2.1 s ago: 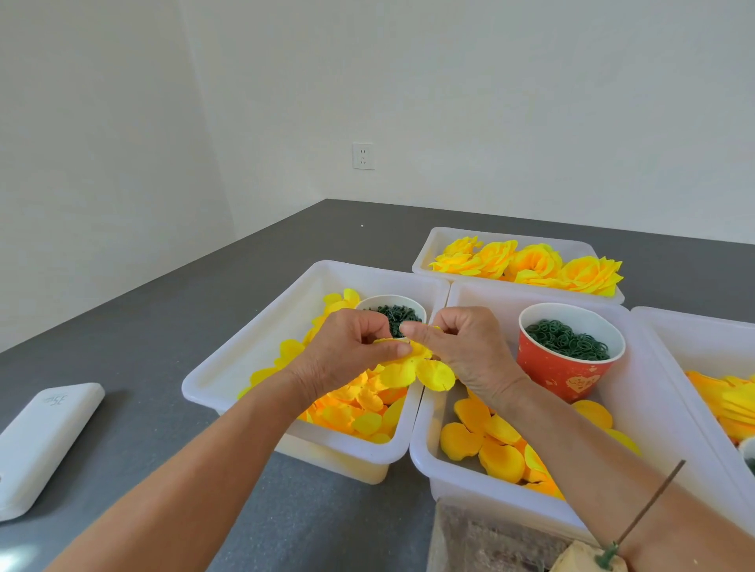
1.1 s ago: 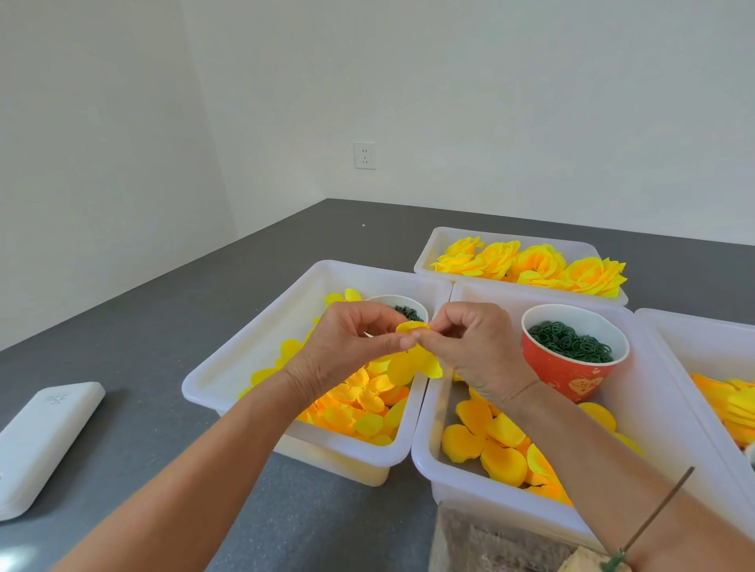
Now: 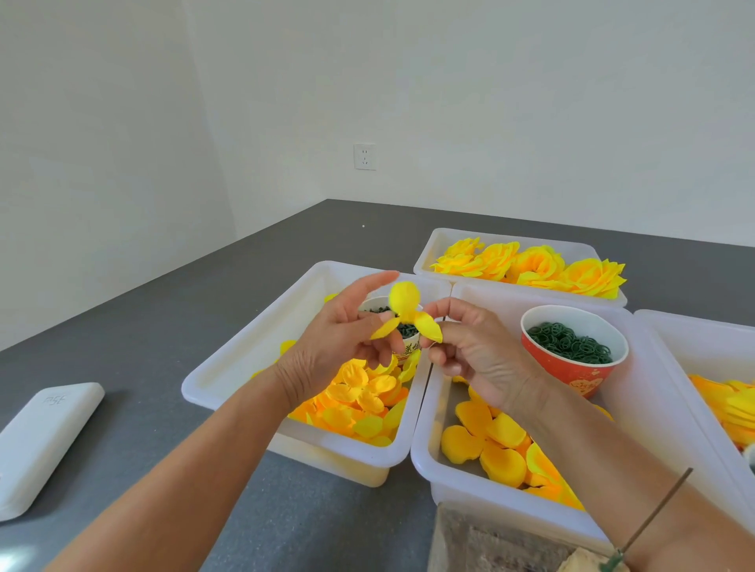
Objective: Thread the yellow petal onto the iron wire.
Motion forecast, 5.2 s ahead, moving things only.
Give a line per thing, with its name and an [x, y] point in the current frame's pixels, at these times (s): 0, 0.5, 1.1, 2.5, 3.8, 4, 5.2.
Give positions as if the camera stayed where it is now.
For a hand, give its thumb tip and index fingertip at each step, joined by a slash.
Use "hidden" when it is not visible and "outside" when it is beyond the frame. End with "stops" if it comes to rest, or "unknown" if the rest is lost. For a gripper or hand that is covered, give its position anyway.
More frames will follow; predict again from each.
yellow four-lobed petal: hidden hidden hidden [617, 404] [562, 438] [562, 438] hidden
yellow four-lobed petal: hidden hidden hidden hidden [543, 340] [536, 345] [554, 365]
left hand: [391, 313]/[403, 285] [390, 309]/[396, 320] [408, 349]/[386, 365] [577, 457]/[547, 414] [506, 337]/[499, 344] [506, 335]/[510, 335] [541, 325]/[541, 328]
right hand: [421, 334]/[418, 319] [430, 313]/[428, 310] [500, 323]/[494, 316] [569, 360]/[583, 357] [552, 390]/[548, 390] [551, 364]/[575, 376] [537, 341]/[572, 361]

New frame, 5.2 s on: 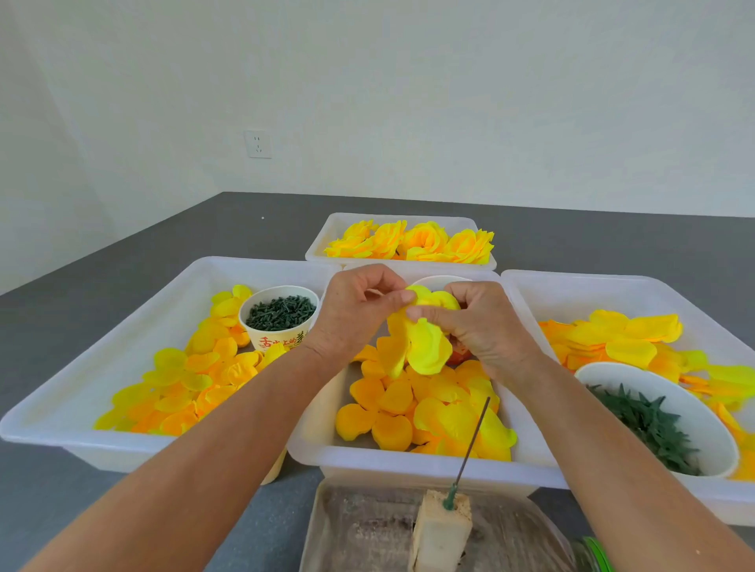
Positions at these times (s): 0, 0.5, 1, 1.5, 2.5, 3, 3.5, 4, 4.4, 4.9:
yellow four-lobed petal: [421, 329] [420, 303] [422, 311] [434, 312] [433, 312] [433, 315] [414, 334] [424, 342] [424, 331] [418, 368]
yellow four-lobed petal: hidden [379, 268] [366, 278] [353, 264] [418, 387] [424, 412] stops
yellow four-lobed petal: hidden hidden hidden hidden hidden hidden hidden hidden [372, 297] [395, 342]
left hand: [410, 294]/[407, 296] [374, 268]/[379, 267] [355, 259]/[346, 275] [351, 260]/[357, 261] [437, 372]/[431, 365] [446, 398]/[445, 384] [415, 316]/[413, 291] [413, 316]/[414, 329] [350, 269]/[355, 278] [400, 302]/[396, 311]
right hand: [404, 309]/[434, 323] [435, 284]/[430, 286] [426, 295]/[431, 303] [432, 292]/[443, 308] [421, 306]/[443, 318] [420, 306]/[448, 322] [415, 322]/[417, 318] [406, 329]/[437, 334] [420, 312]/[432, 320] [411, 337]/[413, 337]

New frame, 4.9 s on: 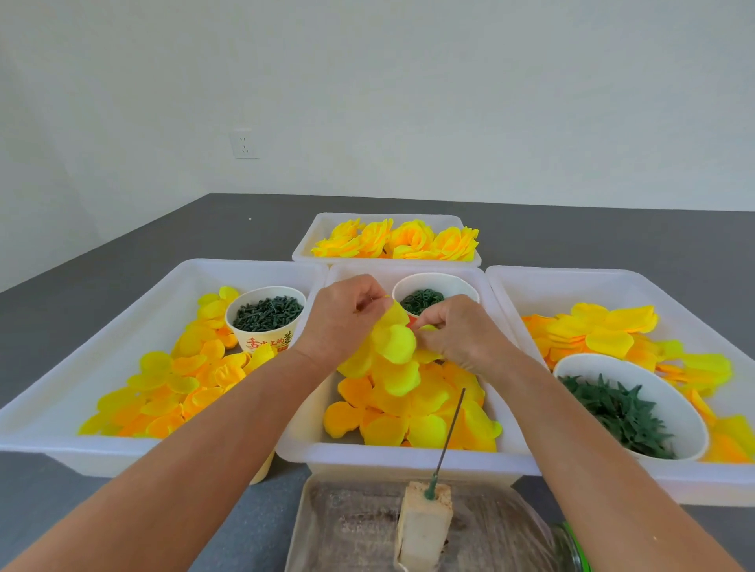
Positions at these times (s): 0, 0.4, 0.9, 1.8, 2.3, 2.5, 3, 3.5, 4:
yellow four-lobed petal: [381, 339] [395, 369] [387, 384] hidden hidden hidden hidden hidden hidden
large yellow four-lobed petal: hidden hidden hidden [586, 306] [567, 299] [561, 303] [568, 286] [587, 264] [542, 290]
left hand: [385, 300]/[382, 309] [395, 337]/[398, 332] [428, 287]/[431, 292] [486, 289]/[484, 292] [509, 281]/[508, 286] [536, 293]/[538, 290] [556, 329]/[568, 310] [541, 319]/[534, 300] [543, 290]/[517, 263]
right hand: [397, 334]/[400, 334] [428, 342]/[430, 338] [577, 265]/[587, 288] [622, 278]/[647, 320] [601, 273]/[611, 307] [583, 282]/[581, 296] [596, 283]/[580, 294] [613, 268]/[608, 273] [555, 291]/[557, 298]

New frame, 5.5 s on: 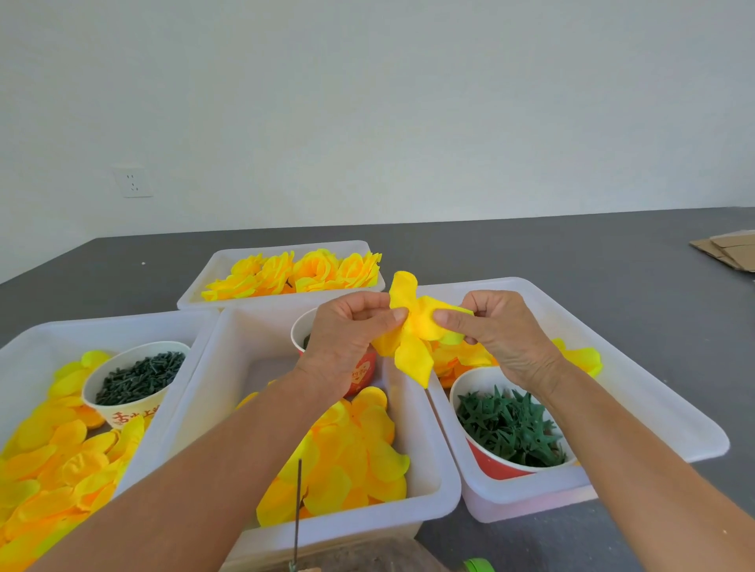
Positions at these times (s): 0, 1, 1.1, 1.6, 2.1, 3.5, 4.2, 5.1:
large yellow four-lobed petal: [413, 324] [374, 316] [384, 321] [405, 328] [416, 326] [391, 309] [414, 322] [387, 316]
left hand: [404, 310]/[400, 298] [377, 297]/[375, 292] [384, 298]/[380, 298] [409, 307]/[407, 309] [410, 311]/[409, 301] [377, 293]/[382, 280] [400, 303]/[415, 302] [378, 290]/[386, 291]
right hand: [434, 313]/[459, 327] [461, 317]/[459, 317] [458, 325]/[457, 329] [416, 318]/[440, 346] [418, 312]/[437, 332] [483, 295]/[487, 314] [425, 310]/[415, 317] [448, 310]/[463, 312]

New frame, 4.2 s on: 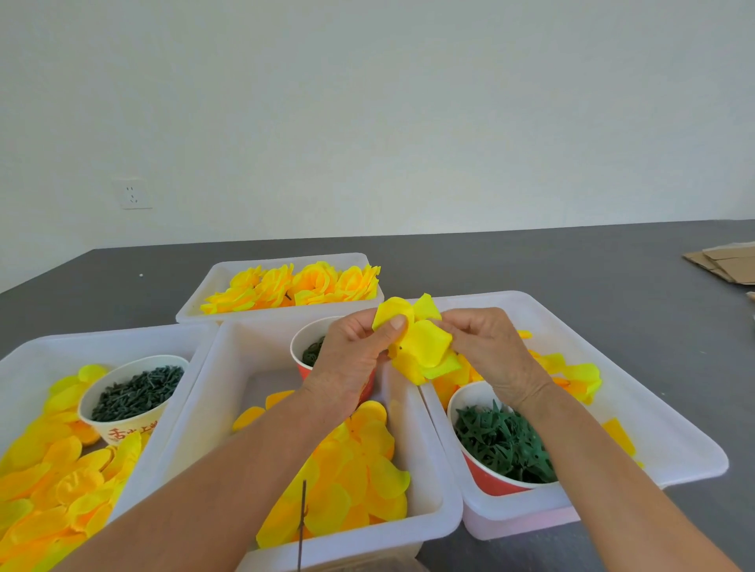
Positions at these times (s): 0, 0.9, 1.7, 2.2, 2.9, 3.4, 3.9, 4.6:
large yellow four-lobed petal: [414, 336] [387, 331] [399, 344] [412, 341] [408, 329] [375, 318] [422, 306] [446, 344]
large yellow four-lobed petal: hidden [450, 348] [454, 370] [454, 370] [454, 370] [454, 370] [454, 370] hidden
large yellow four-lobed petal: hidden hidden hidden hidden hidden [448, 304] [510, 301] [498, 332]
left hand: [400, 317]/[415, 317] [378, 304]/[385, 306] [404, 314]/[406, 326] [404, 327]/[411, 330] [375, 305]/[393, 312] [363, 313]/[371, 314] [389, 326]/[393, 284] [405, 345]/[416, 319]
right hand: [425, 324]/[415, 331] [447, 324]/[462, 326] [410, 341]/[425, 354] [424, 335]/[414, 336] [441, 318]/[434, 307] [472, 297]/[466, 298] [528, 297]/[542, 293] [517, 360]/[508, 353]

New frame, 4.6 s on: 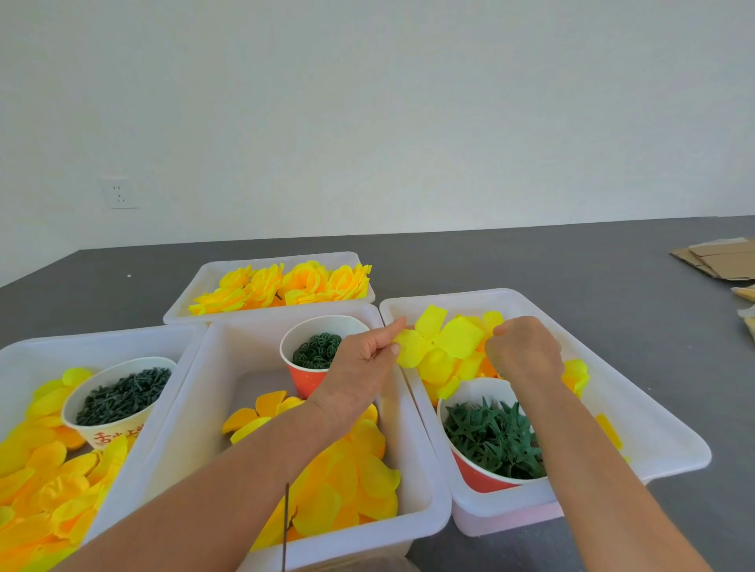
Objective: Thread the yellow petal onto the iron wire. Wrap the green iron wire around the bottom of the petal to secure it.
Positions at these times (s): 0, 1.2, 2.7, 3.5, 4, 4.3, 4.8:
small green plastic piece: hidden hidden hidden [159, 356] [208, 401] [257, 393] [282, 474]
left hand: [395, 343]/[406, 318] [372, 316]/[382, 315] [108, 382]/[105, 373] [149, 371]/[172, 358] [176, 408]/[188, 412] [236, 470]/[233, 466] [306, 493]/[300, 493]
right hand: [507, 357]/[497, 350] [439, 330]/[437, 328] [234, 397]/[226, 408] [148, 372]/[149, 337] [212, 387]/[202, 388] [261, 390]/[247, 392] [281, 454]/[275, 463]

